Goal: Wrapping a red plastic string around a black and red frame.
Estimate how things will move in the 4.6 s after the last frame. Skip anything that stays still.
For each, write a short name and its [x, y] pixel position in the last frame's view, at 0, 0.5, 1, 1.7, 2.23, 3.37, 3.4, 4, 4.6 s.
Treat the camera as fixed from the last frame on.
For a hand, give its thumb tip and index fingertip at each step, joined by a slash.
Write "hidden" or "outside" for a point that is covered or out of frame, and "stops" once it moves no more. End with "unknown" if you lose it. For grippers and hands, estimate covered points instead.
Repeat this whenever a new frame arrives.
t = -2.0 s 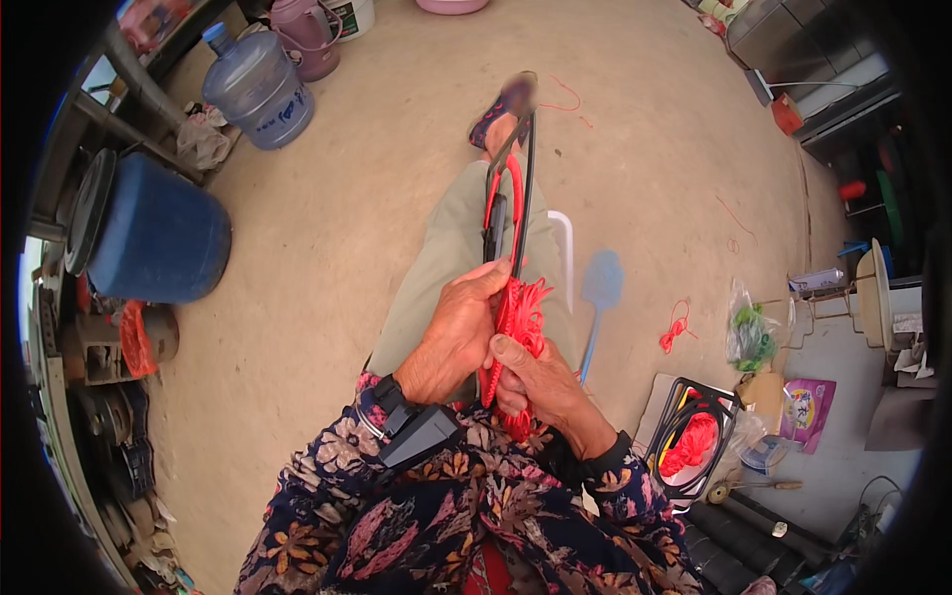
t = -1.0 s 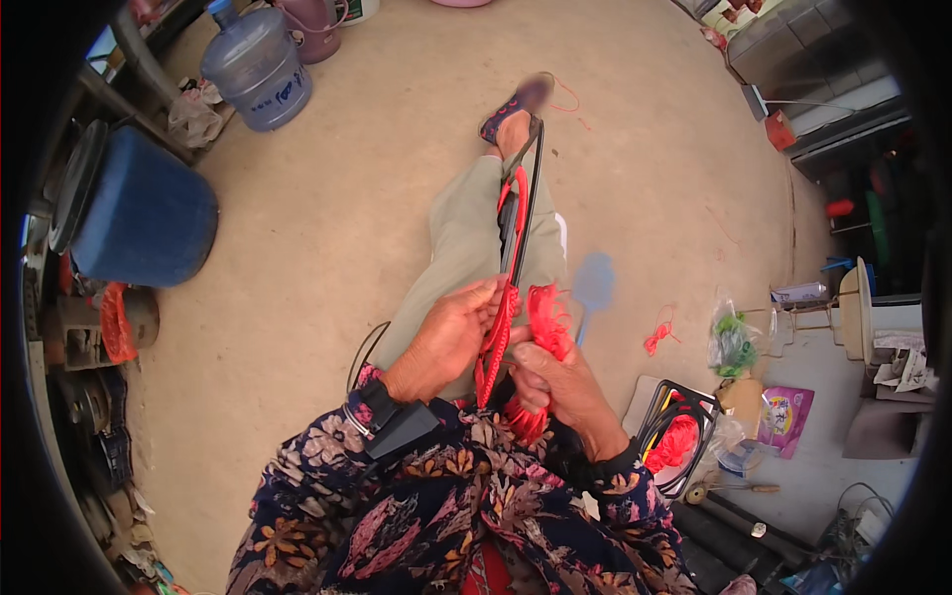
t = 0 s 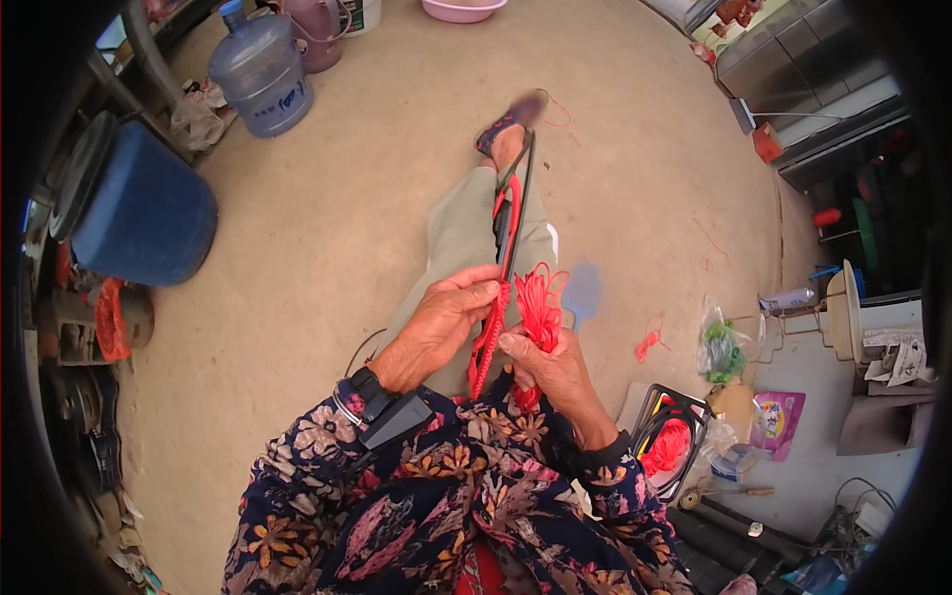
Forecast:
bundle of red plastic string: [537, 327] [549, 316] [581, 275] [584, 288] [571, 305] [555, 298] [555, 298] [551, 304] [589, 308]
left hand: [492, 285]/[505, 276] [500, 289]/[509, 279] [501, 291]/[509, 284] [501, 294]/[509, 288] [505, 300]/[510, 288] [501, 298]/[498, 300] [499, 300]/[496, 300] [497, 309]/[500, 311] [484, 313]/[492, 316]
right hand: [507, 339]/[507, 344] [507, 326]/[518, 314] [549, 279]/[549, 279] [559, 296]/[557, 295] [548, 312]/[547, 312] [530, 302]/[523, 302] [529, 302]/[522, 302] [524, 312]/[517, 310] [577, 297]/[572, 291]

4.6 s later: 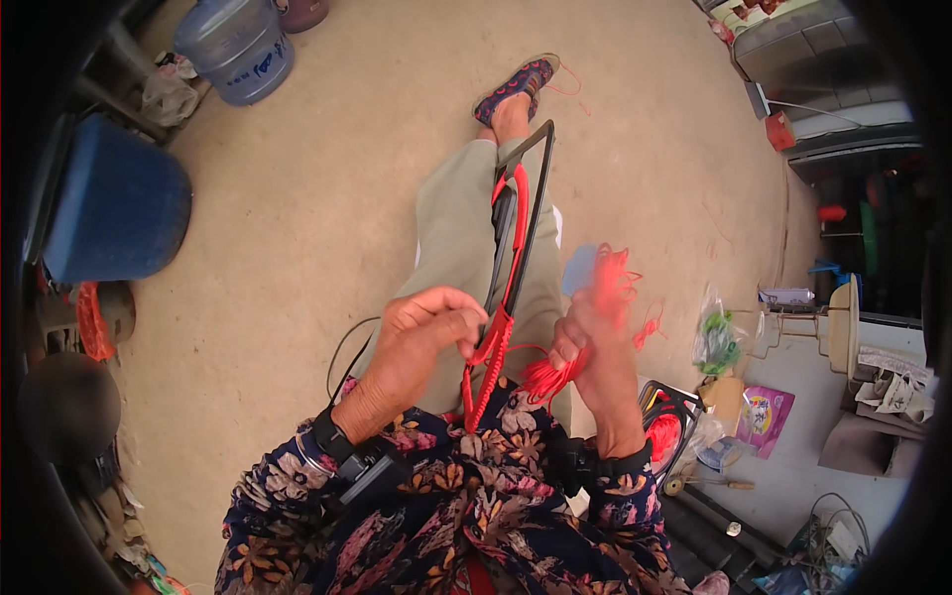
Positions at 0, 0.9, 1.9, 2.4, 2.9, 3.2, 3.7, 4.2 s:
black and red frame: [510, 274] [489, 336] [500, 273] stops
bundle of red plastic string: [595, 317] [525, 283] [774, 306] [696, 306] [520, 327] [482, 270] [473, 280] [460, 275]
left hand: [477, 322]/[486, 326] [533, 301]/[543, 278] [504, 330]/[510, 330] [431, 239]/[445, 244] [420, 220]/[446, 227] [437, 244]/[445, 246] [449, 268]/[449, 275] [455, 274]/[451, 279]
right hand: [583, 305]/[577, 295] [535, 341]/[547, 275] [816, 285]/[810, 285] [718, 289]/[708, 286] [538, 352]/[534, 341] [501, 302]/[501, 294] [502, 299]/[496, 280] [474, 293]/[477, 271]

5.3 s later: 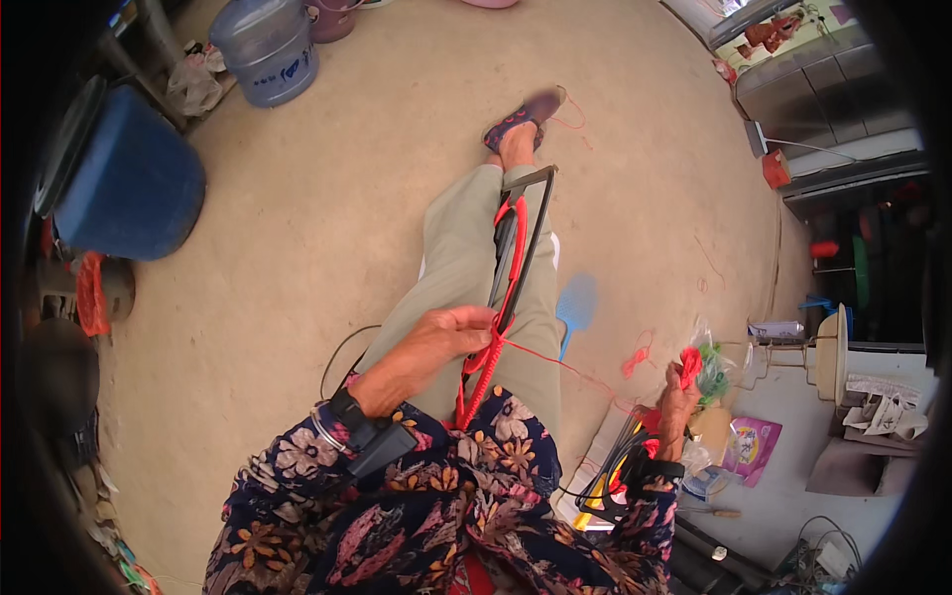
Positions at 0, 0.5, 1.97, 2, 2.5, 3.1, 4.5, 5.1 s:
black and red frame: [506, 295] [526, 294] [513, 291] [510, 289] [515, 290] [504, 295] stops
bundle of red plastic string: [681, 379] [567, 356] [575, 396] [576, 397] [611, 381] [596, 362] [497, 246] [417, 256]
left hand: [487, 332]/[495, 323] [518, 323]/[529, 322] [499, 311]/[511, 310] [495, 310]/[507, 309] [504, 344]/[522, 320] [460, 274]/[477, 284] [510, 272]/[526, 264] [431, 267]/[438, 252]
right hand: [672, 367]/[673, 368] [552, 359]/[539, 369] [558, 404]/[566, 425] [558, 400]/[564, 423] [582, 391]/[576, 407] [574, 380]/[569, 379] [516, 296]/[533, 231] [582, 291]/[562, 272]

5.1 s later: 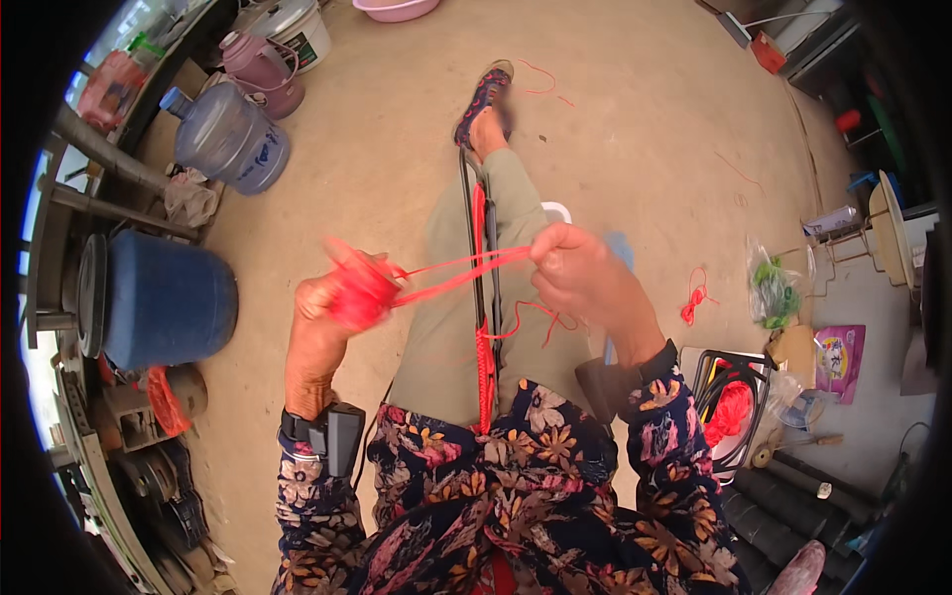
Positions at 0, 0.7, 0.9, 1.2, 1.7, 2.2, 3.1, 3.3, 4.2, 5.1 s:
black and red frame: [485, 295] [485, 295] [485, 295] [485, 295] [485, 295] [482, 288] [498, 287] [506, 289] [483, 294] [486, 291]
bundle of red plastic string: [364, 293] [476, 269] [478, 269] [471, 266] [474, 277] [564, 321] [725, 399] [677, 405] [528, 339] [378, 453]
left hand: [375, 298]/[381, 282] [459, 284]/[460, 274] [463, 292]/[463, 275] [467, 293]/[461, 262] [468, 307]/[465, 270] [482, 333]/[487, 306] [511, 351]/[521, 308] [515, 349]/[522, 310] [484, 343]/[497, 300] [484, 342]/[480, 294]
right hand: [551, 262]/[523, 250] [490, 283]/[490, 263] [488, 286]/[495, 276] [483, 296]/[476, 293] [488, 282]/[475, 282] [598, 325]/[579, 305] [758, 371]/[737, 399] [686, 384]/[678, 388] [529, 362]/[529, 361] [390, 483]/[402, 472]

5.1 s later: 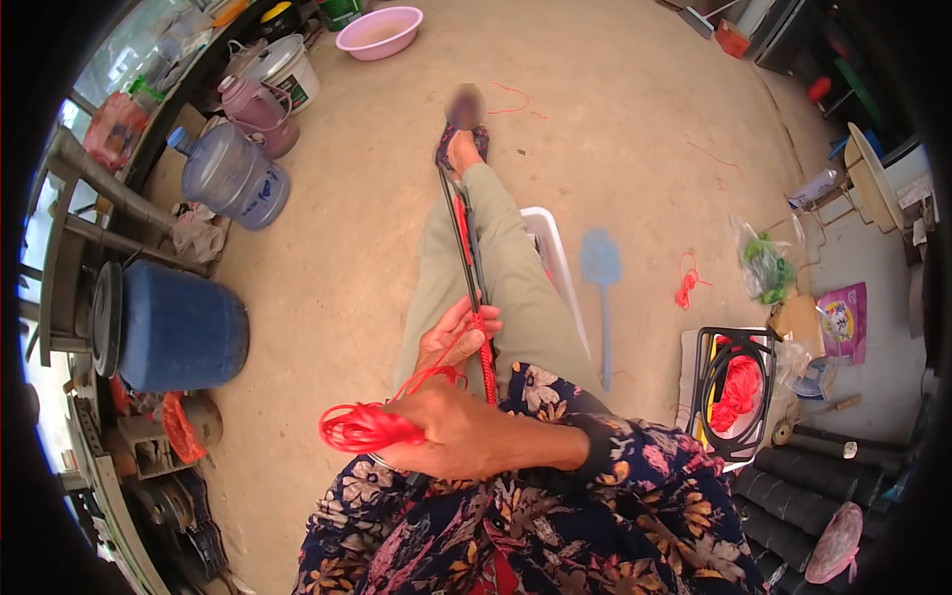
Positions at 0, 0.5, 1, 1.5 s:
bundle of red plastic string: [379, 425] [688, 291] [652, 283] [541, 315]
left hand: [477, 333]/[472, 293] [505, 303]/[510, 278] [487, 288]/[512, 288] [491, 287]/[515, 277]
right hand: [390, 452]/[403, 445] [670, 285]/[670, 297] [628, 277]/[626, 276] [520, 318]/[512, 315]

